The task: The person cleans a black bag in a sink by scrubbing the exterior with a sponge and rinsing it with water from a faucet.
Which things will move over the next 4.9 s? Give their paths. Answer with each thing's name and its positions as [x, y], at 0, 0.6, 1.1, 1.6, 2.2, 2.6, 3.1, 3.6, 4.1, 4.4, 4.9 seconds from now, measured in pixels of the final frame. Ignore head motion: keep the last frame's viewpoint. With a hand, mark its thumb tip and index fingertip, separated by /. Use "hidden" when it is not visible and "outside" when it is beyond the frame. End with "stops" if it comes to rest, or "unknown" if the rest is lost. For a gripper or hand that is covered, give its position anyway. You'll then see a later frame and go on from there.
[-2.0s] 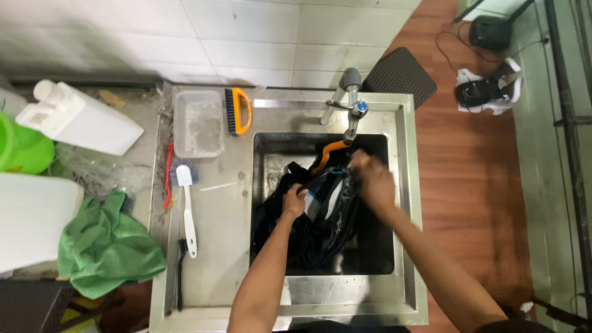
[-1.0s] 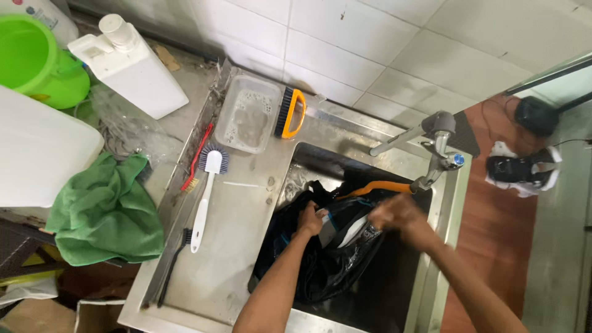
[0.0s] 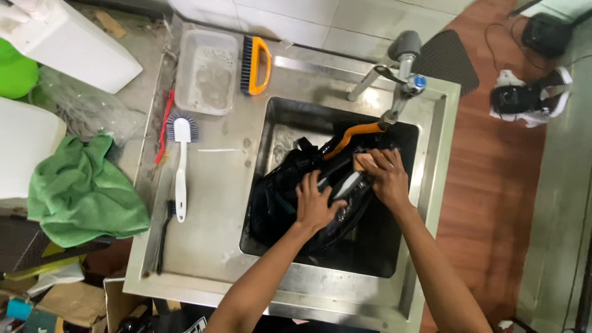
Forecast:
black bag with blue trim: [319, 196] [325, 192] [324, 195] [321, 197] [324, 195] [325, 195] [323, 193] [327, 197] [329, 189] stops
small wooden scrub brush: [364, 162] [327, 219] [344, 194] [321, 228] [344, 195] [372, 188] [334, 208] [344, 221] [319, 213] [324, 212] [290, 217]
left hand: [345, 203]/[329, 190] [329, 193]/[325, 192] [328, 188]/[325, 189] [323, 192]/[318, 195] [322, 193]/[316, 193] [321, 210]/[314, 197] [286, 223]/[278, 211] [306, 224]/[298, 225] [287, 214]/[291, 215] [285, 215]/[283, 215] [289, 224]/[294, 219]
right hand: [375, 171]/[357, 159] [332, 231]/[324, 224] [348, 210]/[343, 192] [329, 249]/[313, 230] [333, 231]/[322, 219] [369, 198]/[371, 184] [337, 215]/[329, 205] [338, 228]/[349, 210] [317, 211]/[318, 220] [327, 213]/[325, 208] [292, 233]/[281, 221]

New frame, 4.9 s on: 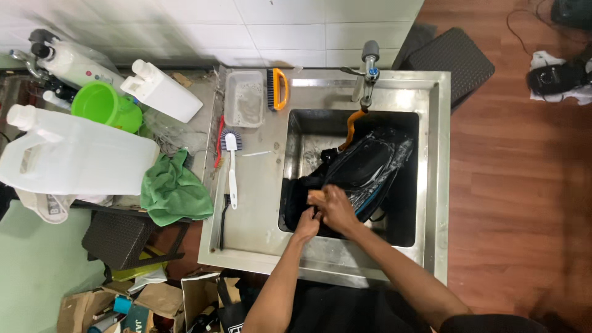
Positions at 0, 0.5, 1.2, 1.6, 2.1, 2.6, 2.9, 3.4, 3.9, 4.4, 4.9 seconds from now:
small wooden scrub brush: [316, 197] [339, 205] [345, 204] [348, 195] [327, 210] [350, 196] [342, 208] [363, 200] [340, 205] [339, 205] [357, 203]
left hand: [320, 210]/[325, 207] [319, 203]/[320, 203] [320, 199]/[316, 198] [317, 199]/[312, 195] [315, 197]/[312, 196] [318, 197]/[317, 198] [319, 199]/[313, 201] [317, 198]/[319, 200] [333, 211]/[327, 210] [336, 218]/[332, 213] [320, 202]/[326, 199]
right hand: [320, 210]/[310, 200] [346, 215]/[336, 209] [350, 212]/[338, 201] [345, 203]/[346, 184] [326, 222]/[323, 210] [354, 210]/[350, 193] [344, 211]/[338, 206] [366, 202]/[365, 197] [337, 210]/[334, 197] [339, 216]/[331, 205] [355, 209]/[353, 194]

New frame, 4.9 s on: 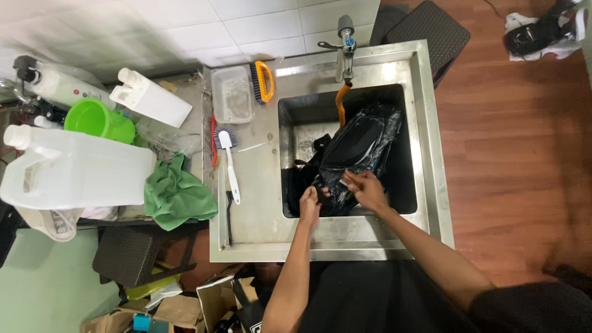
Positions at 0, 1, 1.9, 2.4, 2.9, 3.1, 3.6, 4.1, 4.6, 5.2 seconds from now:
small wooden scrub brush: [351, 180] [333, 194] [298, 188] [315, 183] [317, 185] [305, 205] [327, 171] [317, 182] [317, 193] [328, 173]
left hand: [316, 186]/[322, 184] [325, 197]/[315, 187] [288, 179]/[304, 180] [297, 186]/[308, 187] [295, 186]/[306, 187] [295, 189]/[304, 190] [312, 188]/[313, 191] [280, 179]/[300, 182] [275, 169]/[296, 166] [300, 181]/[297, 180]
right hand: [349, 186]/[346, 172] [330, 199]/[326, 180] [297, 196]/[295, 184] [310, 192]/[308, 178] [313, 197]/[313, 187] [306, 210]/[304, 199] [324, 179]/[322, 165] [315, 192]/[314, 178] [317, 193]/[325, 195] [327, 186]/[322, 172]

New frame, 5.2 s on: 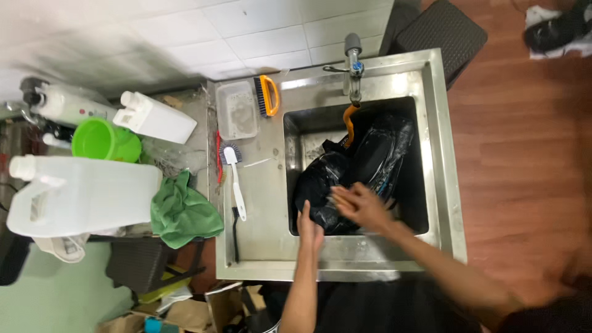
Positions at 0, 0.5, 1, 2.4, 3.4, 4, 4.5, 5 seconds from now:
small wooden scrub brush: [339, 197] [309, 218] [338, 197] [370, 207] [322, 163] [325, 170] [330, 164] [337, 201]
orange faucet hose: [348, 121] [348, 121] [348, 121] [340, 132] [313, 130] [316, 133] [316, 140] [345, 125]
left hand: [309, 202]/[306, 199] [335, 225]/[315, 209] [341, 240]/[328, 220] [358, 130]/[348, 108] [284, 138]/[287, 142] [290, 139]/[295, 140] [291, 147]/[295, 150] [340, 121]/[325, 103]
right hand: [337, 211]/[332, 196] [307, 216]/[304, 207] [330, 210]/[342, 208] [370, 215]/[373, 200] [328, 154]/[322, 160] [333, 164]/[334, 163] [333, 155]/[333, 158] [335, 211]/[337, 186]

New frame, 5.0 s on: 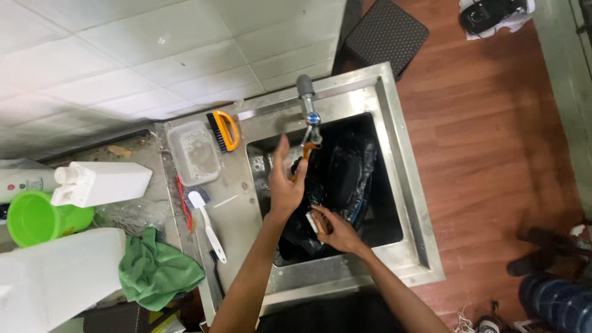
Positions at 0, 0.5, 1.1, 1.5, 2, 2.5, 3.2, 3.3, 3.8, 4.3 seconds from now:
black bag with blue trim: [333, 192] [333, 192] [333, 192] [333, 192] [333, 192] [332, 192] [321, 201] stops
small wooden scrub brush: [316, 223] [336, 215] [212, 170] [202, 149] [192, 149] [274, 191] [345, 182] [340, 192] [342, 210] [344, 199]
chrome faucet lever: [307, 135] [299, 117] [289, 122] stops
left hand: [306, 160]/[287, 140] [287, 108]/[294, 98] [272, 272]/[270, 261] [236, 300]/[245, 290] [277, 272]/[282, 267] [354, 212]/[334, 185] [315, 195]/[316, 187] [312, 195]/[314, 188] [320, 199]/[316, 186] [330, 202]/[323, 183]
right hand: [316, 234]/[314, 207] [338, 229]/[334, 211] [208, 182]/[208, 148] [196, 154]/[203, 139] [189, 153]/[190, 131] [274, 182]/[280, 168] [341, 194]/[339, 179] [344, 198]/[338, 185] [346, 212]/[342, 207] [347, 198]/[344, 193]

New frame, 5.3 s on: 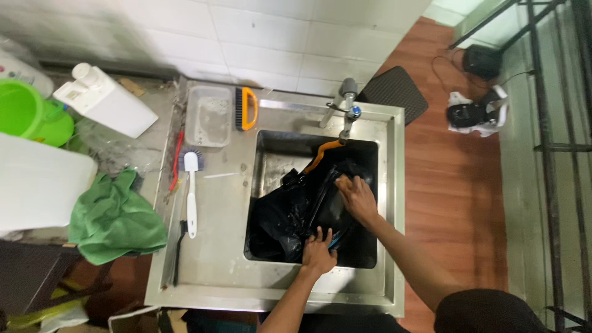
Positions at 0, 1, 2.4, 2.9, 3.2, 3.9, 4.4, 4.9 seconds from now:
black bag with blue trim: [313, 208] [309, 212] [319, 206] [319, 205] [322, 211] [333, 210] [327, 201] [326, 201]
small wooden scrub brush: [342, 183] [327, 195] [324, 228] [356, 202] [338, 239] [363, 247] [332, 203] [323, 188]
left hand: [335, 249]/[330, 229] [331, 258]/[319, 253] [312, 246]/[308, 241] [309, 247]/[305, 242] [327, 237]/[317, 208] [336, 214]/[338, 172] [323, 239]/[307, 197] [287, 203]/[287, 186]
right hand: [333, 201]/[330, 195] [324, 202]/[325, 199] [332, 231]/[320, 221] [350, 209]/[355, 192] [336, 247]/[340, 235] [359, 254]/[376, 236] [320, 203]/[332, 195] [313, 190]/[325, 178]

